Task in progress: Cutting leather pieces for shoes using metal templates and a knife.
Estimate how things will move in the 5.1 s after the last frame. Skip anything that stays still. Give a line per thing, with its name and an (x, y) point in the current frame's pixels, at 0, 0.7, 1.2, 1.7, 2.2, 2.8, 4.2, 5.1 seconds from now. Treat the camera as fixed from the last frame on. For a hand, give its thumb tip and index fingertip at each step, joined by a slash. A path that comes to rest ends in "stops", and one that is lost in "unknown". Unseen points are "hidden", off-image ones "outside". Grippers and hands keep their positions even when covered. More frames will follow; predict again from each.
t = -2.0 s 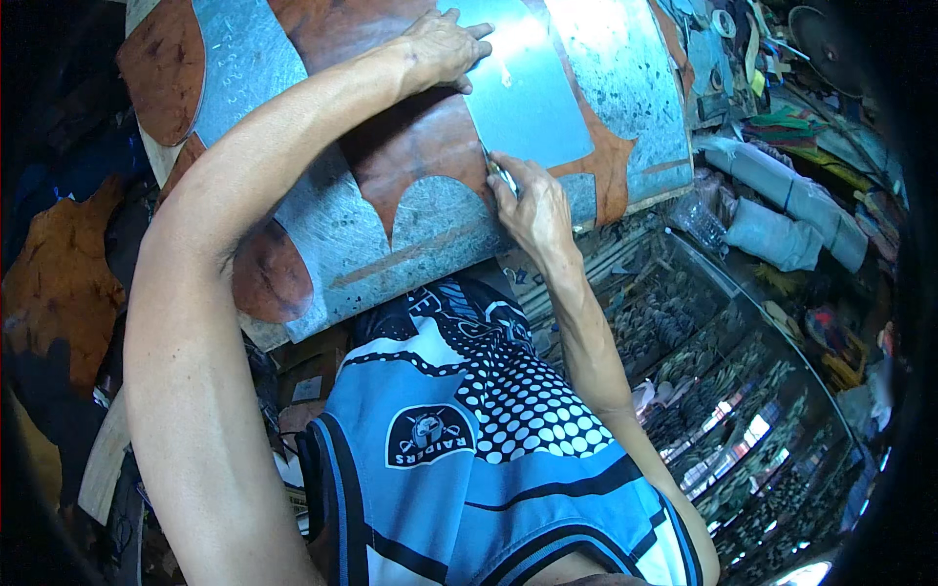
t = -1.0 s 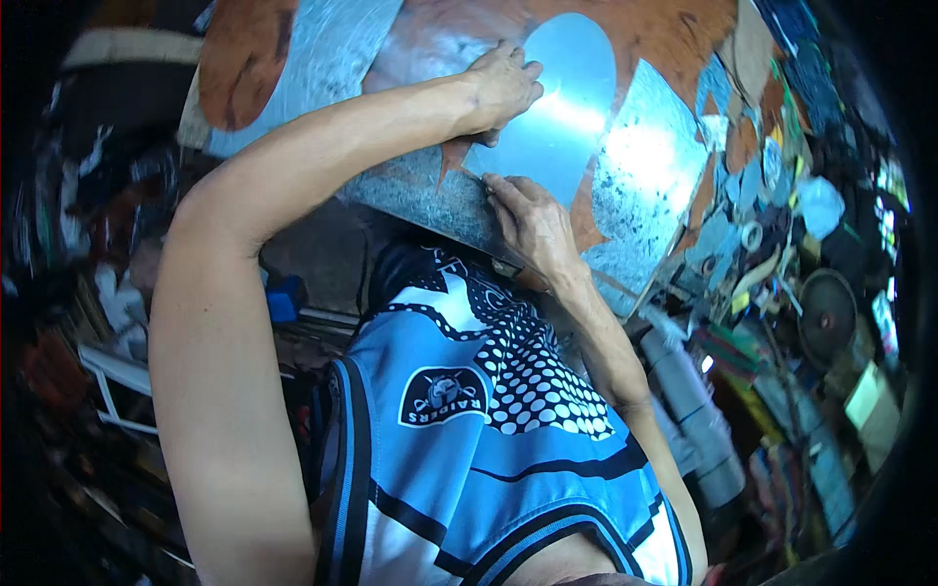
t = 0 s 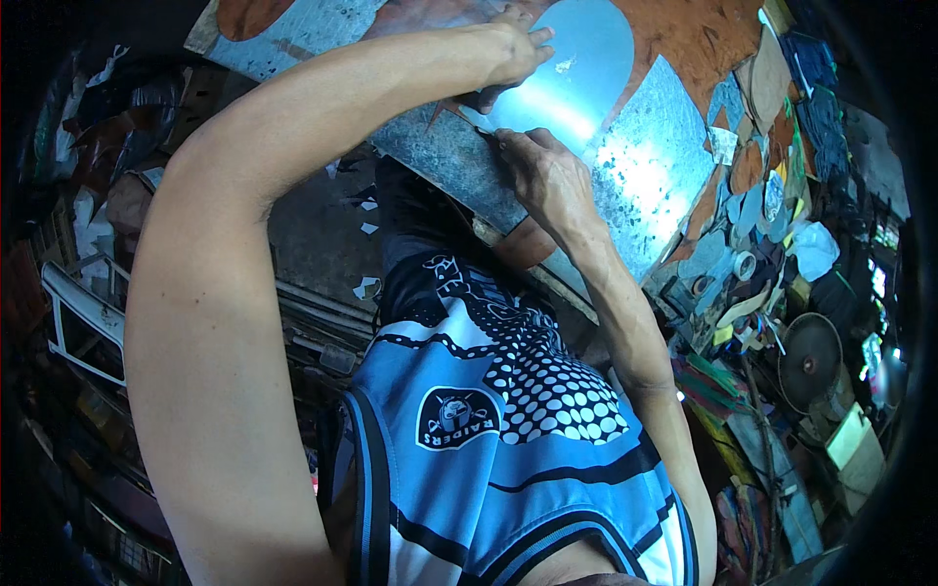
small cutting knife: (485, 133) (535, 177) (543, 183) (564, 194) (641, 146) (562, 28) (592, 8) (613, 16)
arch-shaped metal template: (564, 76) (559, 91) (543, 89) (546, 93) (561, 88) (556, 114) (559, 101) (558, 102)
left hand: (468, 91)/(544, 41) (526, 104)/(551, 59) (542, 147)/(570, 62) (536, 155)/(567, 67) (546, 168)/(579, 88) (551, 159)/(583, 104) (551, 180)/(582, 106) (549, 184)/(580, 108)
right hand: (516, 158)/(504, 138) (550, 194)/(544, 177) (558, 198)/(551, 182) (583, 204)/(575, 191) (642, 164)/(643, 149) (576, 33)/(558, 20) (602, 10)/(591, 1) (627, 26)/(617, 15)

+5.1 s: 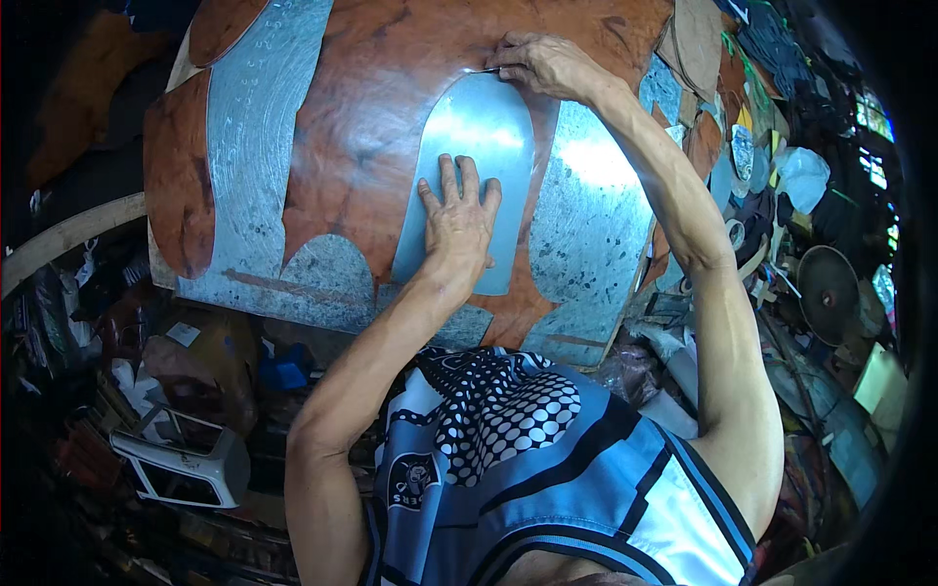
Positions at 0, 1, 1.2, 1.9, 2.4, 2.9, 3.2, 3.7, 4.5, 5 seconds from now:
small cutting knife: (488, 69) (529, 102) (534, 136) (506, 291) (507, 295) (508, 312) (496, 313) (636, 331) (603, 318) (570, 308)
arch-shaped metal template: (469, 185) (468, 179) (467, 178) (464, 170) (461, 168) (470, 175) (470, 160) (476, 159) stops
arch-shaped brown leather piece: hidden hidden hidden hidden hidden (460, 293) (453, 278) (572, 254) (214, 160) (201, 165)
left hand: (487, 260)/(490, 182) (484, 255)/(491, 175) (482, 255)/(492, 173) (479, 236)/(489, 162) (473, 235)/(477, 161) (428, 266)/(424, 204) (407, 237)/(405, 196) (454, 252)/(449, 203) (189, 173)/(175, 155) (177, 201)/(172, 191)
right hand: (504, 73)/(493, 63) (531, 111)/(534, 100) (536, 144)/(540, 137) (504, 296)/(508, 290) (506, 297)/(509, 291) (506, 277)/(496, 276) (521, 258)/(501, 253) (627, 305)/(629, 293) (590, 295)/(605, 262) (555, 297)/(564, 268)

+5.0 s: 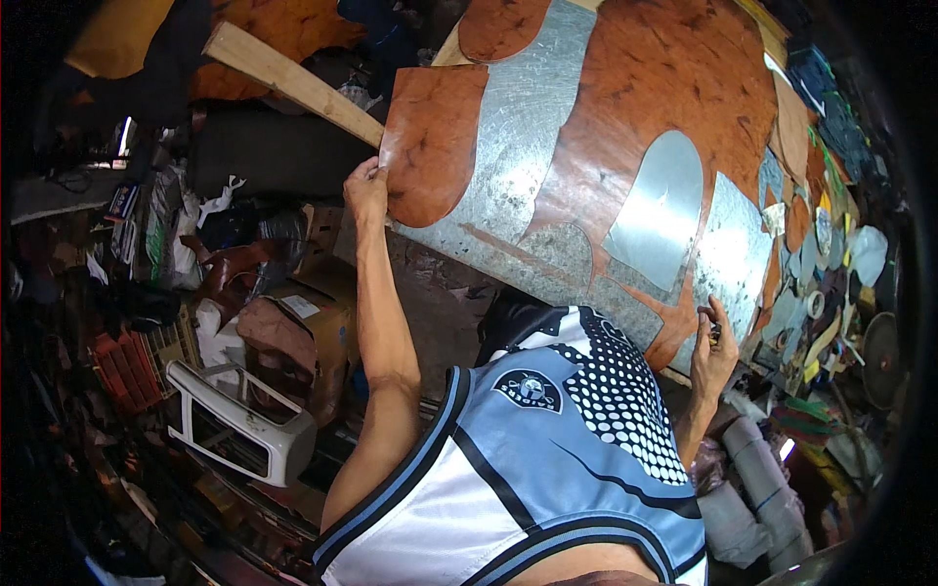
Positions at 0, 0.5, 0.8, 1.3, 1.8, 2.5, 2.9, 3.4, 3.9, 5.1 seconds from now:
small cutting knife: (714, 328) (699, 346) (666, 378) (674, 340) (708, 231) (687, 179) (704, 220) (664, 330) (645, 316) (711, 309)
arch-shaped metal template: (658, 211) (658, 211) (658, 211) (658, 211) (649, 197) (604, 186) (603, 192) (633, 207) stops
left hand: (385, 167)/(379, 159) (419, 174)/(384, 157) (458, 205)/(409, 164) (450, 194)/(416, 160) (663, 255)/(670, 220) (672, 185)/(669, 155) (670, 187)/(665, 154) (614, 296)/(621, 281) (619, 290)/(630, 279) (609, 309)/(620, 289)
right hand: (705, 318)/(712, 296) (692, 334)/(700, 315) (693, 343)/(686, 336) (675, 342)/(676, 327) (705, 235)/(708, 223) (692, 185)/(688, 177) (707, 227)/(703, 217) (661, 337)/(665, 317) (641, 320)/(645, 303) (700, 313)/(703, 304)

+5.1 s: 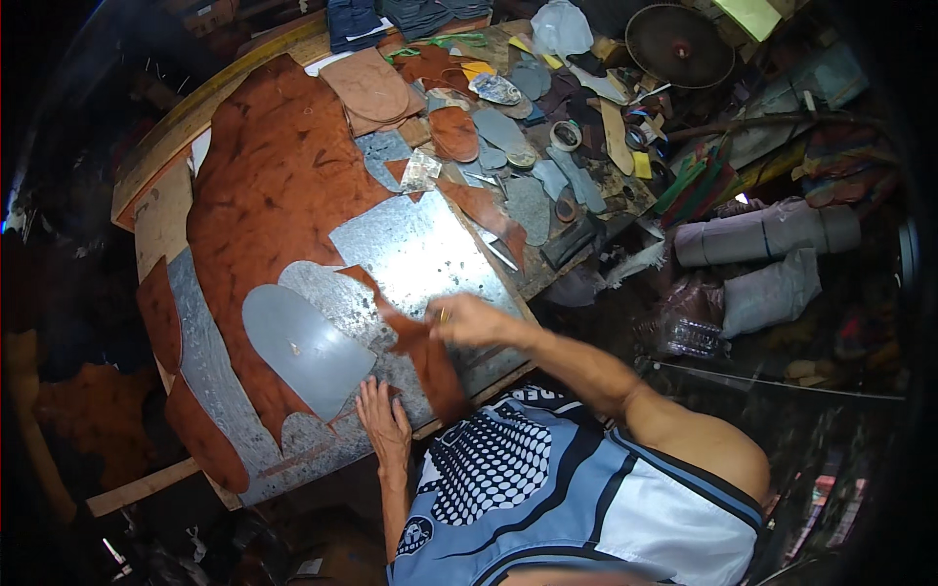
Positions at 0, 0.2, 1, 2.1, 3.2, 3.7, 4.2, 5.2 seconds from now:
small cutting knife: (441, 315) (461, 141) (454, 136) (391, 343) (453, 324) (552, 423) (544, 398) (540, 296)
arch-shaped metal template: (305, 349) (305, 349) (305, 349) (313, 321) (351, 312) (415, 367) (451, 344) (454, 284)
large brown leather hide: (278, 190) (278, 190) (278, 190) (278, 190) (278, 190) (278, 190) (242, 253) (280, 271)
branching brown leather scrap strip: (421, 349) (440, 289) (416, 67) hidden hidden hidden hidden hidden
left hand: (396, 402)/(384, 384) (397, 402)/(388, 385) (412, 413)/(396, 397) (388, 396)/(358, 361) (349, 306)/(317, 274) (442, 392)/(430, 350) (264, 338)/(239, 335) (287, 409)/(262, 384)
right hand: (434, 333)/(431, 322) (437, 166)/(439, 157) (437, 123)/(438, 118) (365, 341)/(373, 336) (440, 331)/(449, 309) (548, 390)/(543, 389) (533, 369)/(535, 379) (516, 281)/(526, 277)

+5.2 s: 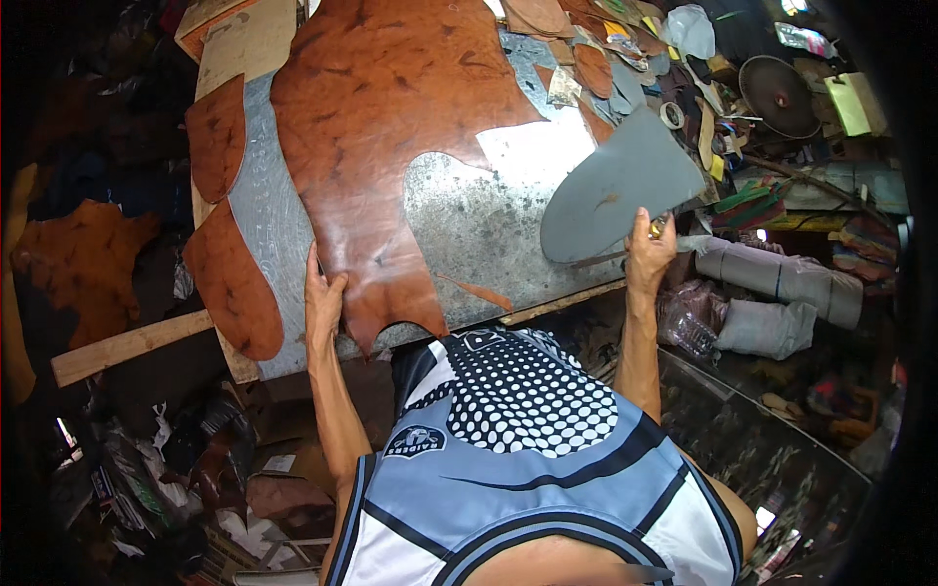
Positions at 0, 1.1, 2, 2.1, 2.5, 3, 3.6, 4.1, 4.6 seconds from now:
small cutting knife: (655, 230) (642, 248) (605, 220) (593, 215) hidden hidden hidden (578, 328) (620, 355)
arch-shaped metal template: (620, 188) (604, 201) (575, 194) (564, 188) (518, 214) (532, 215) (520, 220) (531, 240) (585, 263)
large brown leather hide: (381, 125) (368, 220) (387, 189) stops
arch-shaped brown leather piece: (234, 283) (234, 283) (234, 283) (230, 297) (246, 280) (241, 283) (261, 172) (304, 180) (304, 180)
left hand: (344, 274)/(317, 241) (429, 367)/(419, 336) (277, 231)/(267, 228) (231, 215)/(220, 216) (210, 233)/(193, 255) (210, 271)/(193, 267) (209, 175)/(192, 156) (484, 237)/(478, 197) (491, 189)/(476, 153)
right hand: (643, 210)/(646, 210) (623, 235)/(629, 215) (582, 207)/(590, 192) (569, 206)/(578, 191) (511, 240)/(528, 217) (539, 239)/(560, 212) (540, 267)/(569, 231) (569, 304)/(569, 303) (621, 324)/(622, 317)

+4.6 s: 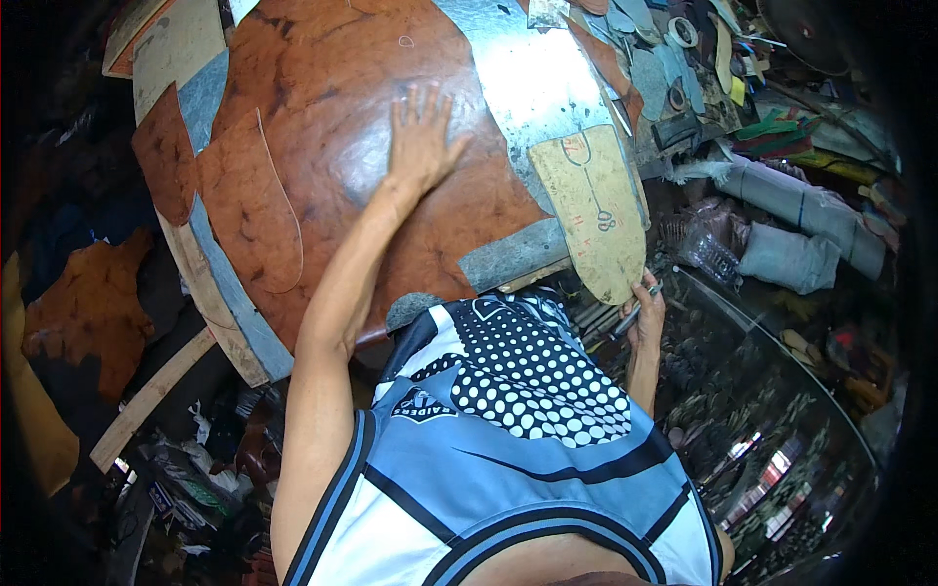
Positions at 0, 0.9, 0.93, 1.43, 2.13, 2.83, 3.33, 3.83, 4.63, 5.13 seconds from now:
small cutting knife: (633, 314) (653, 304) (654, 302) (650, 307) (638, 310) (532, 159) (503, 134) (501, 140) (652, 221) (665, 253)
arch-shaped metal template: (592, 209) (585, 215) (585, 213) (583, 213) (582, 207) (582, 156) (582, 156) (582, 156) (585, 159) (600, 150)
large brown leather hide: (374, 154) (374, 154) (374, 154) (374, 154) (374, 154) (374, 154) (366, 179) (363, 180) (373, 191) (365, 199)
left hand: (471, 138)/(448, 97) (373, 131)/(338, 101) (363, 127)/(326, 101) (390, 141)/(323, 104) (490, 183)/(448, 127) (439, 136)/(410, 107) (420, 111)/(401, 86) unknown
right hand: (635, 282)/(636, 268) (647, 277)/(644, 270) (647, 276)/(644, 268) (643, 277)/(640, 270) (632, 278)/(630, 265) (518, 134)/(512, 124) (458, 107)/(464, 108) (463, 106)/(464, 108) (631, 213)/(649, 204) (663, 208)/(667, 199)

